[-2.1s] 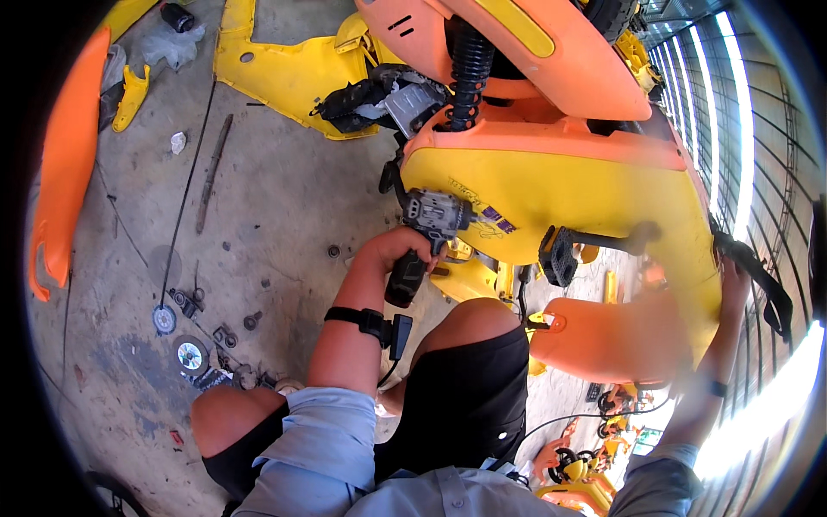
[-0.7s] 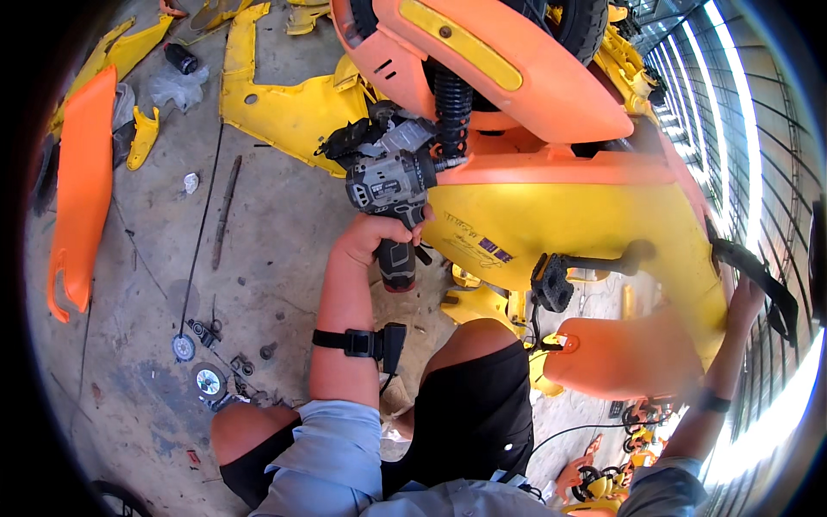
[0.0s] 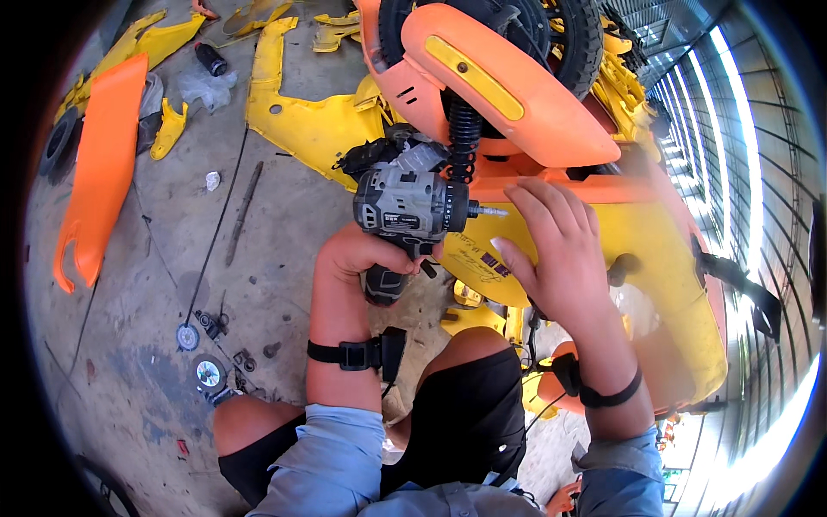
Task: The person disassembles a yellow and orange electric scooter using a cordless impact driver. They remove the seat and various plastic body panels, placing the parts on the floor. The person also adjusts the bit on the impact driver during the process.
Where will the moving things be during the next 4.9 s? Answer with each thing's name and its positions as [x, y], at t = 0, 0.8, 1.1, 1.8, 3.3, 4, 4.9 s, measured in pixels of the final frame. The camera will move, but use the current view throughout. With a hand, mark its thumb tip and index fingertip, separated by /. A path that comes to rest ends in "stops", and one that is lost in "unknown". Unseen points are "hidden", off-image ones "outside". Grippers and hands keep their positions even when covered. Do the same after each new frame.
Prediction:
gray cordless impact driver: [404, 211] [397, 218] [373, 216] [397, 225] [277, 282] [257, 310] [240, 324]
left hand: [403, 272]/[435, 229] [396, 281]/[427, 235] [376, 279]/[405, 227] [384, 280]/[416, 241] [313, 327]/[310, 283] [297, 345]/[294, 304] [291, 366]/[287, 319]
right hand: [509, 242]/[518, 194] [502, 229]/[506, 218] [493, 225]/[497, 184] [476, 234]/[475, 216] [351, 212]/[333, 224] [321, 240]/[295, 249] [324, 259]/[313, 241]

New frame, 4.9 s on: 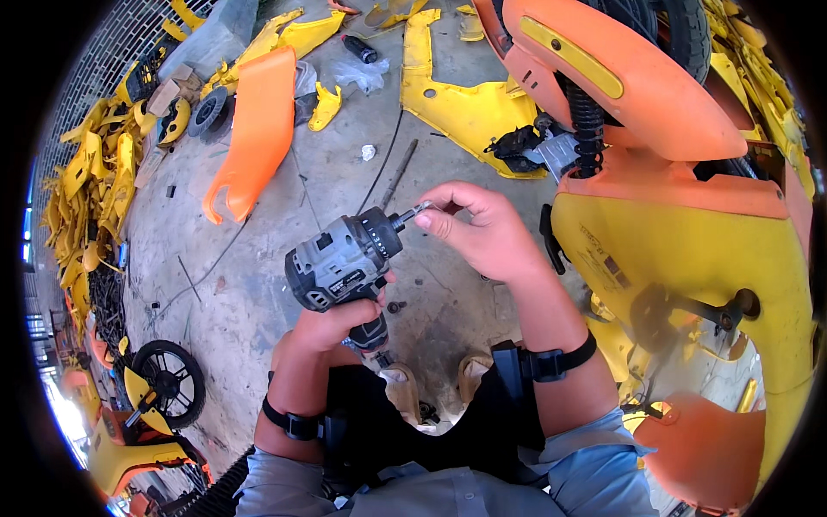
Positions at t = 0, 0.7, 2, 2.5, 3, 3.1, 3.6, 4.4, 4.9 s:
gray cordless impact driver: [341, 264] [363, 270] [378, 262] [373, 259] [360, 265] [379, 272] [397, 284] [395, 284] [406, 294]
left hand: [374, 309]/[384, 270] [377, 304]/[388, 276] [390, 298]/[401, 267] [397, 300]/[405, 265] [389, 304]/[393, 273] [393, 301]/[385, 279] [399, 298]/[387, 263] [398, 297]/[390, 260] [391, 294]/[391, 261]
right hand: [419, 223]/[418, 207] [445, 211]/[435, 214] [446, 224]/[433, 203] [444, 222]/[436, 203] [457, 206]/[444, 183] [445, 217]/[431, 193] [447, 222]/[432, 207] [447, 214]/[433, 201] [454, 237]/[442, 232]

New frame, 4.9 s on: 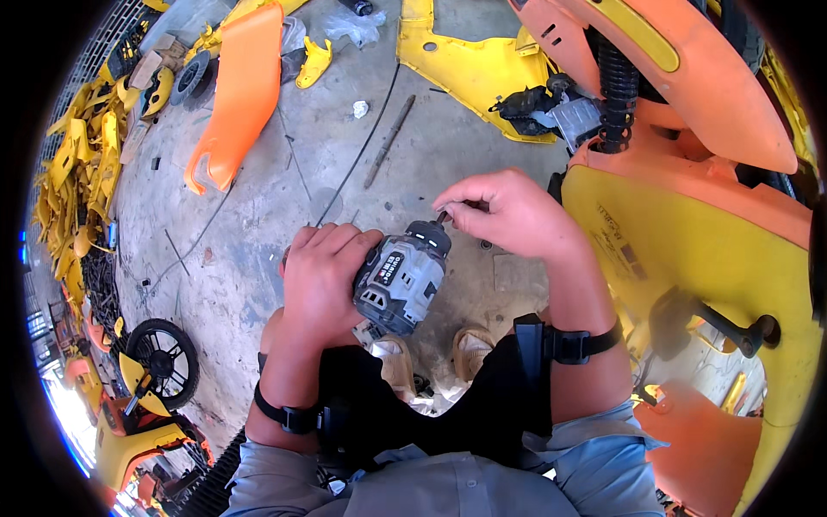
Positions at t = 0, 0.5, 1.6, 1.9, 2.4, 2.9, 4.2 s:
gray cordless impact driver: [398, 279] [393, 281] [385, 259] [381, 256] [297, 245] [336, 245] [348, 246]
left hand: [380, 278]/[380, 241] [381, 279]/[376, 238] [390, 281]/[377, 257] [391, 281]/[382, 260] [353, 292]/[354, 238] [380, 302]/[391, 252] [389, 298]/[400, 251]
right hand: [454, 212]/[441, 205] [454, 199]/[434, 187] [447, 192]/[436, 185] [445, 189]/[436, 182] [464, 172]/[455, 162] [433, 192]/[422, 161] [443, 190]/[430, 171]

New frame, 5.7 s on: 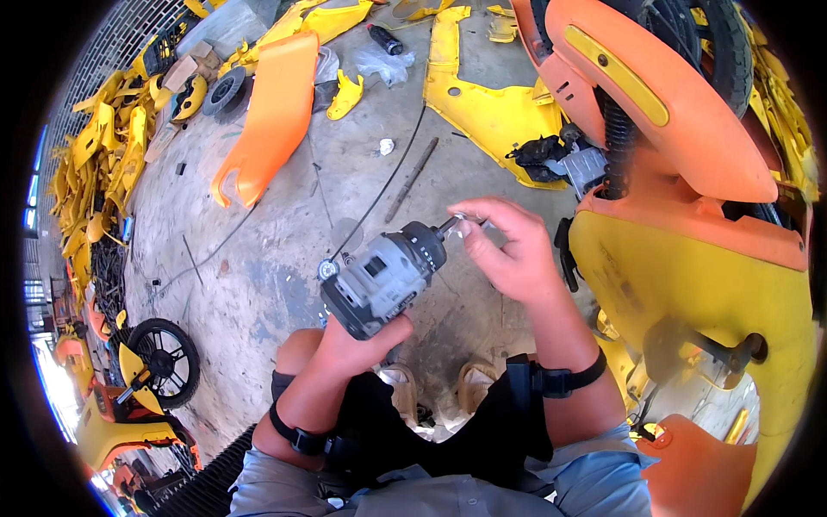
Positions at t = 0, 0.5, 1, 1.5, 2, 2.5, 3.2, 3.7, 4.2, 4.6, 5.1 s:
gray cordless impact driver: [381, 278] [415, 306] [418, 317] [421, 315] [416, 307] [386, 276] [394, 275] [389, 273] [374, 278] stops
left hand: [404, 319]/[407, 284] [392, 301]/[399, 260] [391, 296]/[405, 273] [392, 296]/[405, 273] [400, 313]/[406, 275] [402, 317]/[406, 286] [417, 318]/[424, 288] [420, 324]/[429, 287] [400, 341]/[419, 297] stops
right hand: [469, 229]/[458, 208] [481, 248]/[470, 235] [484, 269]/[478, 261] [480, 269]/[482, 263] [479, 248]/[466, 232] [468, 245]/[459, 228] [464, 229]/[468, 220] [463, 224]/[467, 216] [462, 248]/[454, 226] [475, 246]/[474, 234] [473, 244]/[474, 236]

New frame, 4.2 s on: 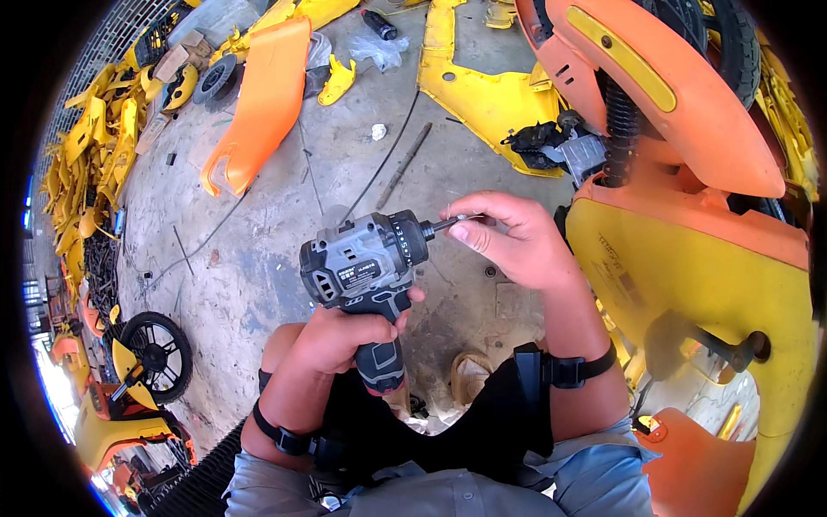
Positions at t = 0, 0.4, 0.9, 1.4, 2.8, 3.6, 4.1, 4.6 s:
gray cordless impact driver: [362, 268] [370, 269] [368, 267] [366, 268] [331, 252] [357, 248] [353, 241] [364, 243]
left hand: [389, 334]/[409, 288] [396, 335]/[416, 292] [392, 336]/[413, 290] [383, 338]/[412, 295] [349, 328]/[386, 289] [377, 306]/[397, 274] [377, 298]/[392, 265] [385, 298]/[398, 264]
right hand: [455, 235]/[446, 212] [469, 233]/[467, 221] [466, 231]/[467, 222] [466, 236]/[466, 229] [483, 188]/[483, 196] [558, 162]/[533, 191] [500, 180]/[513, 180] [496, 203]/[482, 193]

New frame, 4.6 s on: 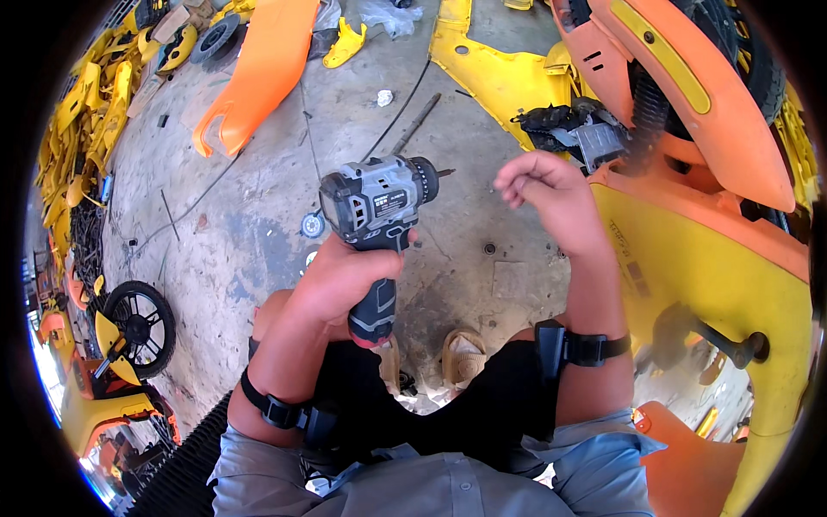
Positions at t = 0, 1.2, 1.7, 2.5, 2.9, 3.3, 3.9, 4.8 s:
gray cordless impact driver: [376, 206] [381, 202] [385, 203] [382, 206] [385, 206] [378, 204] [380, 238] hidden
left hand: [395, 266]/[410, 231] [402, 251]/[412, 221] [403, 256]/[414, 224] [398, 257]/[408, 224] [398, 259]/[409, 226] [393, 255]/[401, 225] [406, 289]/[407, 256] unknown
right hand: [517, 176]/[503, 165] [520, 151]/[510, 141] [523, 151]/[507, 132] [484, 178]/[486, 161] [478, 181]/[493, 162] [486, 174]/[496, 138] [479, 237]/[467, 204] unknown

